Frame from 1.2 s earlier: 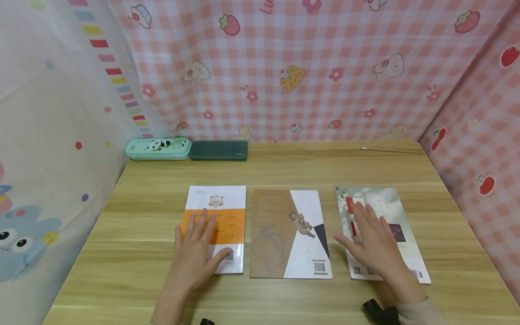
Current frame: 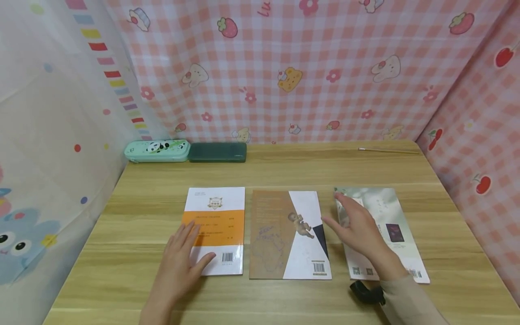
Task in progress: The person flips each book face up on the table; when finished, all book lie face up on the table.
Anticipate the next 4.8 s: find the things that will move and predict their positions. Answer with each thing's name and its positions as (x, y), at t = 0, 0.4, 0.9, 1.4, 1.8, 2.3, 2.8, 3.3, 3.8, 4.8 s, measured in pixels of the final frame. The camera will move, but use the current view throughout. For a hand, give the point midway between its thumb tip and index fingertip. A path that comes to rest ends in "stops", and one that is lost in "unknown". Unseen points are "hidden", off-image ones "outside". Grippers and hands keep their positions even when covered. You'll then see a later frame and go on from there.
left hand: (209, 237) (203, 242) (198, 248) (196, 253) (194, 257) (189, 258) (188, 260) (187, 261) (188, 260) (191, 258)
right hand: (324, 203) (317, 199) (309, 195) (301, 191) (293, 188) (284, 184) (274, 184) (264, 182) (253, 186) (241, 191)

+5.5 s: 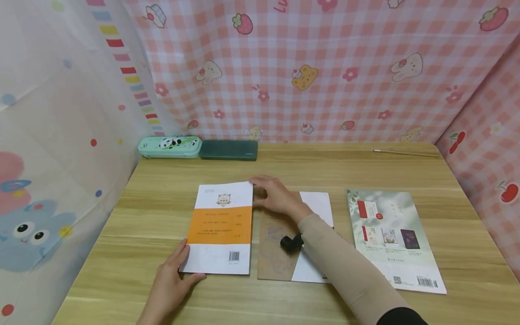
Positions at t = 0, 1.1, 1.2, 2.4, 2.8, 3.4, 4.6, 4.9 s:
orange and white illustrated book: (220, 227) (220, 208) (219, 207) (203, 216) (204, 218) (205, 227) stops
left hand: (200, 255) (196, 253) (195, 252) (175, 245) (167, 239) (168, 237) (168, 222) (170, 224)
right hand: (248, 191) (242, 167) (243, 164) (233, 165) (224, 175) (222, 188) (244, 215) (246, 212)

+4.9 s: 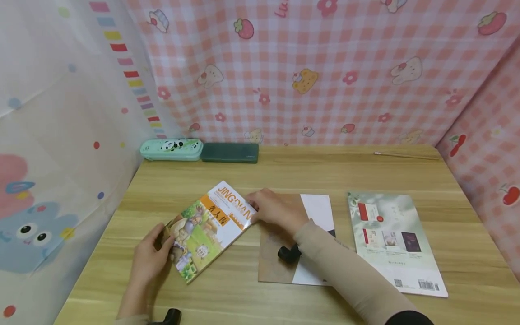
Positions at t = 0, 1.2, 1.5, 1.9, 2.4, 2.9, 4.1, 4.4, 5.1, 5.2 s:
left hand: (171, 226) (190, 247) (189, 246) (189, 247) (189, 243) (209, 239) (265, 247) (274, 251) (278, 257) (279, 256)
right hand: (247, 215) (247, 200) (247, 200) (244, 199) (245, 193) (254, 190) (286, 190) (295, 192) (313, 193) (315, 194)

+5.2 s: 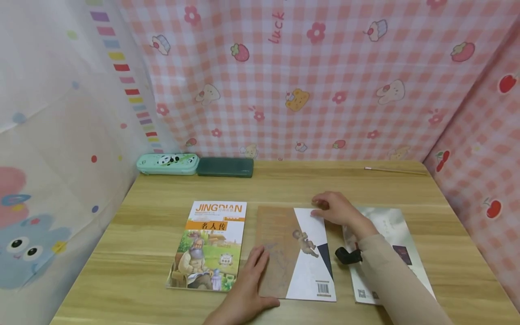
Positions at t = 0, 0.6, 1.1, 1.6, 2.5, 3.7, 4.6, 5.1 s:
brown and white Da Vinci book: (293, 252) (293, 250) (293, 246) (292, 246) (292, 245) (290, 227) (285, 226) (287, 234)
left hand: (273, 269) (270, 266) (268, 264) (267, 264) (269, 267) (268, 254) (271, 254) (264, 250)
right hand: (308, 206) (310, 208) (313, 205) (313, 202) (317, 205) (319, 185) (317, 173) (303, 178)

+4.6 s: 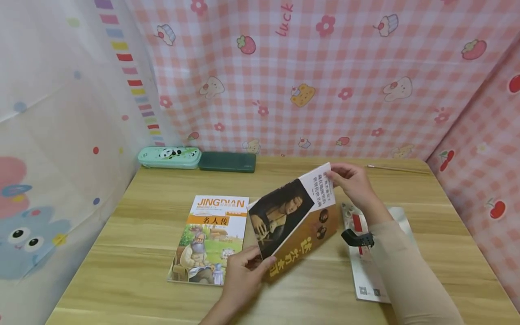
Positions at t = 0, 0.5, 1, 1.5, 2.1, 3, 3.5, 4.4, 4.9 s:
brown and white Da Vinci book: (294, 223) (294, 230) (290, 237) (291, 238) (293, 238) (294, 242) (295, 243) (297, 240) (298, 240)
left hand: (274, 250) (266, 246) (245, 232) (250, 230) (254, 218) (268, 240) (269, 236) (270, 240) (279, 238)
right hand: (321, 170) (307, 175) (296, 187) (300, 188) (315, 207) (313, 207) (318, 208) (311, 205) (316, 204)

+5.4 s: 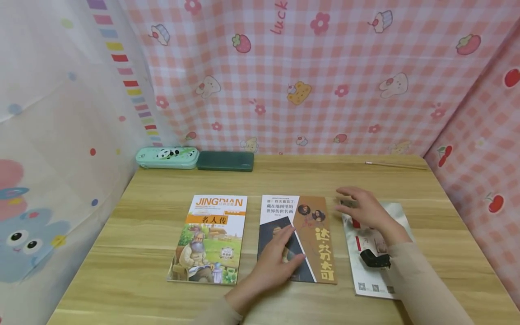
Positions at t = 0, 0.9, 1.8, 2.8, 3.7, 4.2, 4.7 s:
left hand: (296, 236) (329, 241) (352, 257) (355, 272) stops
right hand: (331, 197) (352, 197) (369, 200) (385, 204) (401, 209) (404, 210) (406, 203)

